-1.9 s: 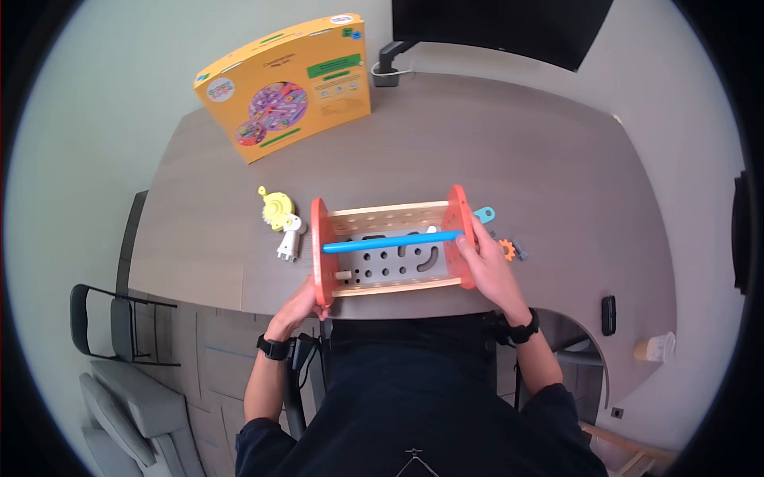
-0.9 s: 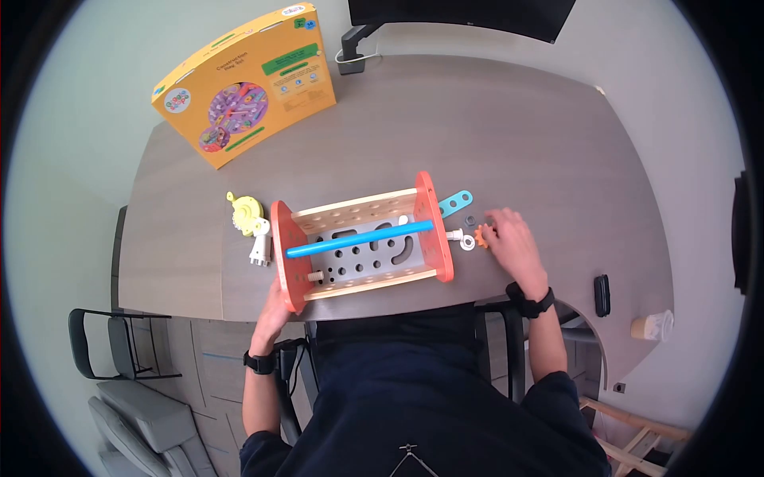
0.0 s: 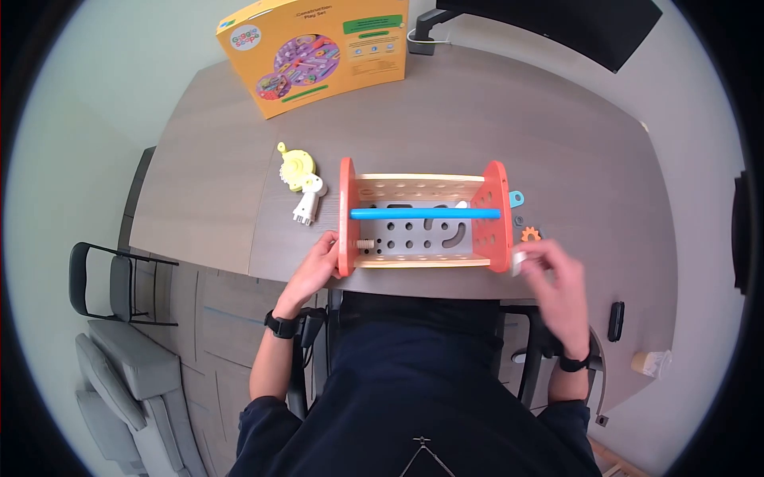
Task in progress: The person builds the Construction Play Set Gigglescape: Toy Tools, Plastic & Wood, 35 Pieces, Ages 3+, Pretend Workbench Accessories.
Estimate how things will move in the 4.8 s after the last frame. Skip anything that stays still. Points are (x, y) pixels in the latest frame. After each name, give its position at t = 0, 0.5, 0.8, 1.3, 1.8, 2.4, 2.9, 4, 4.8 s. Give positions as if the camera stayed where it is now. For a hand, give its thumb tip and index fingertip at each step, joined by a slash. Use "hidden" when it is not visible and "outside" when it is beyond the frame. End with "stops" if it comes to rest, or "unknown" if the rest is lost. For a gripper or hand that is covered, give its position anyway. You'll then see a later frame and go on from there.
wooden toy toolbox with red ends and blue handle: (425, 221) (428, 220) (435, 219) (439, 220) stops
white plastic nut: (518, 261) (393, 242) (395, 241) (386, 244) stops
left hand: (346, 235)/(351, 241) (347, 239)/(349, 254) (355, 244)/(355, 253) (359, 251)/(359, 251) (361, 254)/(359, 246) (356, 243)/(361, 246) (358, 246)/(362, 245) (374, 265)/(359, 243) (376, 266)/(359, 242)
right hand: (516, 265)/(516, 251) (397, 247)/(399, 236) (399, 245)/(403, 235) (390, 245)/(394, 237) (387, 246)/(394, 242) (385, 249)/(392, 242) (386, 239)/(394, 240) (386, 250)/(391, 246) (382, 248)/(388, 251)

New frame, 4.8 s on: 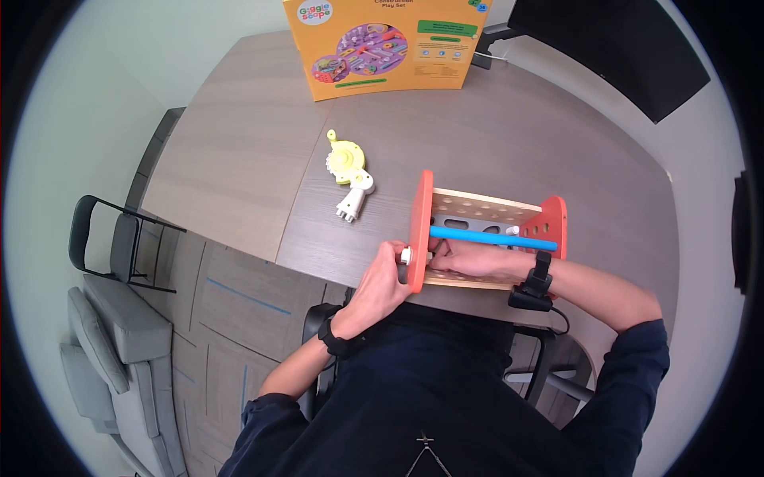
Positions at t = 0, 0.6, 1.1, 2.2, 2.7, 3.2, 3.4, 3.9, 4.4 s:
right hand: (426, 261)/(428, 264) (425, 259)/(428, 265) (426, 256)/(427, 263) (423, 256)/(423, 260) (413, 257)/(420, 267) (416, 244)/(427, 263) (420, 242)/(426, 259) (413, 257)/(411, 257) (415, 254)/(412, 262)

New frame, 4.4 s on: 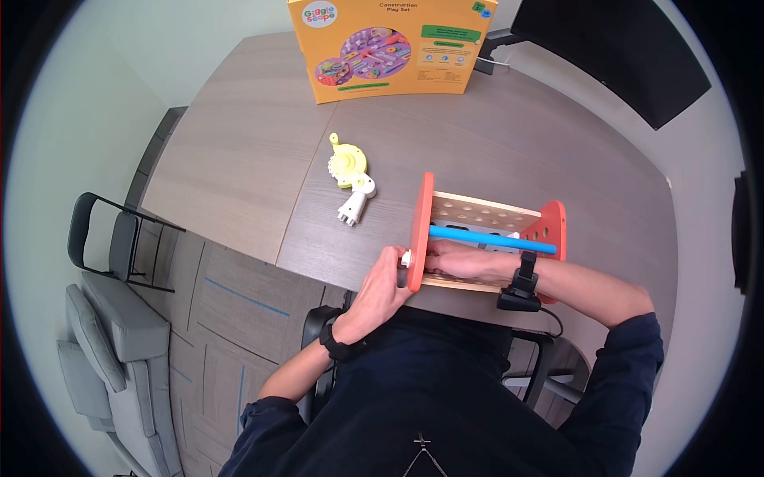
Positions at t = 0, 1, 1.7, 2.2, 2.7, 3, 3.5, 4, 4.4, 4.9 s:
wooden toy toolbox with red ends and blue handle: (487, 238) (488, 247) (488, 247) (488, 248) (485, 217) (478, 219) stops
left hand: (412, 283)/(406, 256) (392, 274)/(398, 242) (369, 250)/(371, 247) (401, 204)/(409, 224) (413, 241)/(401, 210) (407, 249)/(397, 222) (392, 247)/(393, 230) (487, 422)/(504, 400) (512, 433)/(513, 416) (501, 399)/(473, 393)
right hand: (415, 258)/(412, 266) (546, 320)/(543, 322) (559, 273)/(553, 266) (582, 236)/(545, 232) (546, 251)/(546, 227) (538, 261)/(540, 240) (551, 288)/(540, 283) (449, 428)/(474, 394) (464, 420)/(465, 407) (512, 341)/(491, 357)

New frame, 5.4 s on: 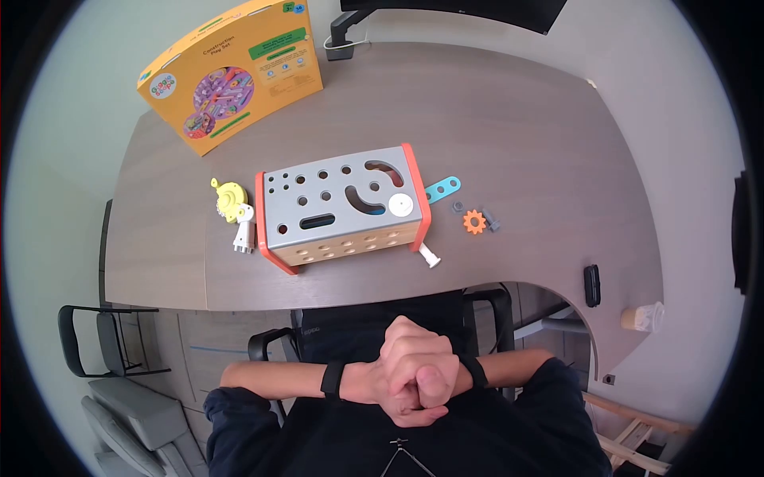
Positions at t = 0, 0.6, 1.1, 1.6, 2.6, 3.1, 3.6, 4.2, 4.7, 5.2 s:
white plastic bolt: (430, 255) (429, 253) (425, 258) (421, 282) (329, 265) (324, 266) (326, 263) stops
orange gear: (474, 222) (476, 222) (464, 234) (454, 253) (327, 271) (323, 274) (326, 269) (323, 255) stops
left hand: (438, 414)/(429, 391) (435, 277)/(432, 267) (428, 277)/(432, 268) (423, 305)/(426, 292) (325, 287)/(310, 256) (328, 282)/(309, 229) (328, 275)/(304, 230) (323, 264)/(306, 231) stops
right hand: (411, 376)/(398, 383) (469, 241)/(482, 229) (460, 247)/(470, 234) (463, 247)/(455, 246) (336, 282)/(331, 253) (331, 279)/(321, 265) (333, 276)/(323, 262) (331, 260)/(320, 246) (343, 264)/(336, 245) (337, 264)/(325, 245)

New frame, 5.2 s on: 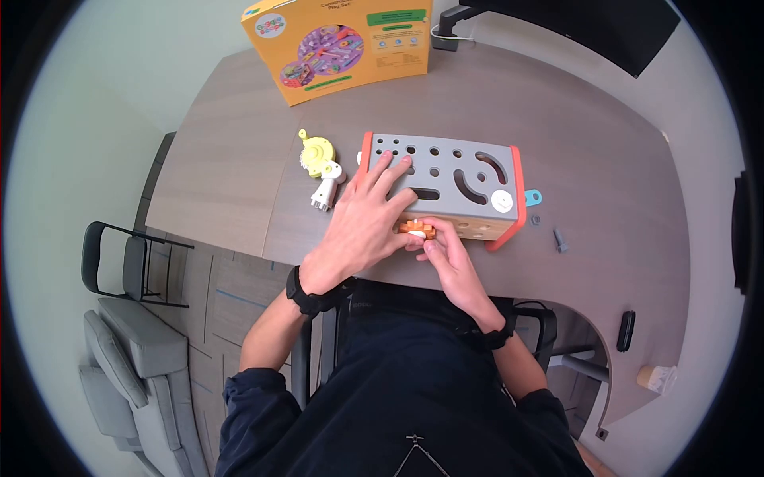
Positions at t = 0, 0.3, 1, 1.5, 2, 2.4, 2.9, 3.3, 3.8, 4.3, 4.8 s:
wooden toy toolbox with red ends and blue handle: (442, 187) (441, 188) (441, 189) (441, 189) (441, 189) (439, 187) (440, 187) (425, 162) (442, 207) (442, 210) (449, 210)
white plastic nut: hidden hidden hidden hidden hidden hidden hidden hidden (419, 146) (428, 157) (433, 157)
white plastic bolt: (359, 157) (359, 157) (359, 157) (359, 157) (359, 157) (359, 157) (359, 157) (387, 60) (420, 153) (425, 164) (431, 166)
white plastic bolt: (417, 234) (417, 233) (416, 232) (416, 232) (416, 232) (416, 232) (416, 232) (467, 147) (484, 183) (476, 197) (480, 196)
orange gear: (418, 229) (418, 226) (417, 223) (417, 223) (417, 223) (417, 223) (417, 223) (455, 142) (495, 183) hidden hidden
gray plastic bolt: (560, 240) (560, 240) (559, 242) (469, 251) (463, 242) (463, 235) (462, 227) (489, 196) (475, 230) (468, 235) (475, 232)
small gray nut: (535, 219) (535, 219) (535, 219) (535, 219) (535, 219) (535, 219) (535, 219) (535, 219) (535, 219) (537, 220) (529, 204)
left hand: (415, 238)/(408, 202) (418, 239)/(407, 199) (504, 297)/(511, 289) (468, 269)/(463, 259) (461, 258)/(466, 255) (465, 246)/(469, 257) (450, 256)/(455, 252) (420, 220)/(403, 188) (405, 232)/(409, 195) (407, 228)/(407, 200) (414, 205)/(405, 172)
right hand: (426, 242)/(417, 221) (446, 252)/(440, 229) (557, 249)/(567, 243) (466, 266)/(483, 257) (454, 265)/(476, 244) (468, 246)/(485, 204) (462, 237)/(483, 206) (487, 199)/(489, 179) (503, 219)/(476, 234) (538, 229)/(548, 221) (528, 213)/(530, 204)

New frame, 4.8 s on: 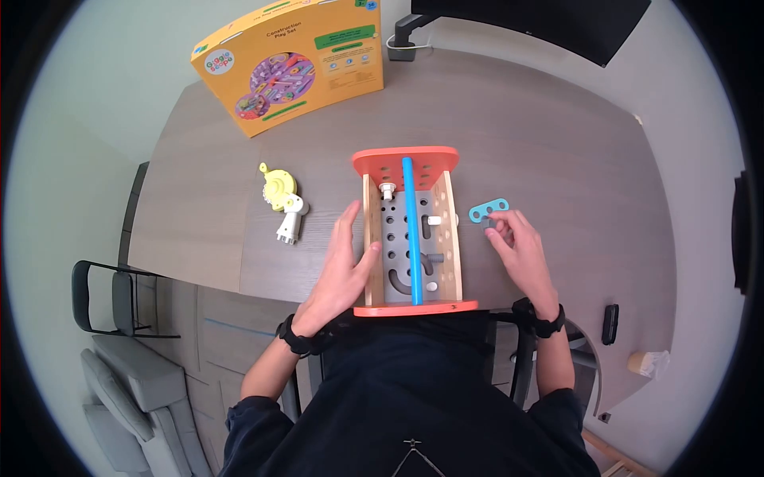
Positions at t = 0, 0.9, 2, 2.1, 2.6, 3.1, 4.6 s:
wooden toy toolbox with red ends and blue handle: (411, 234) (410, 235) (408, 241) (407, 240) (398, 240) (393, 242) (402, 243)
gray plastic bolt: (436, 258) hidden (438, 258) (438, 259) (453, 259) (456, 259) (440, 261)
small gray nut: (491, 222) hidden (429, 257) stops
left hand: (372, 238)/(360, 206) (410, 252)/(401, 238) (425, 266)/(418, 254) (429, 265)/(420, 254) (437, 265)/(426, 254) (427, 265)/(423, 252) (424, 261)/(417, 252)
right hand: (490, 232)/(492, 222) (425, 255)/(424, 238) (460, 261)/(455, 250) (460, 262)/(454, 250) (462, 255)/(458, 259) (464, 262)/(459, 251) (454, 263)/(451, 255)

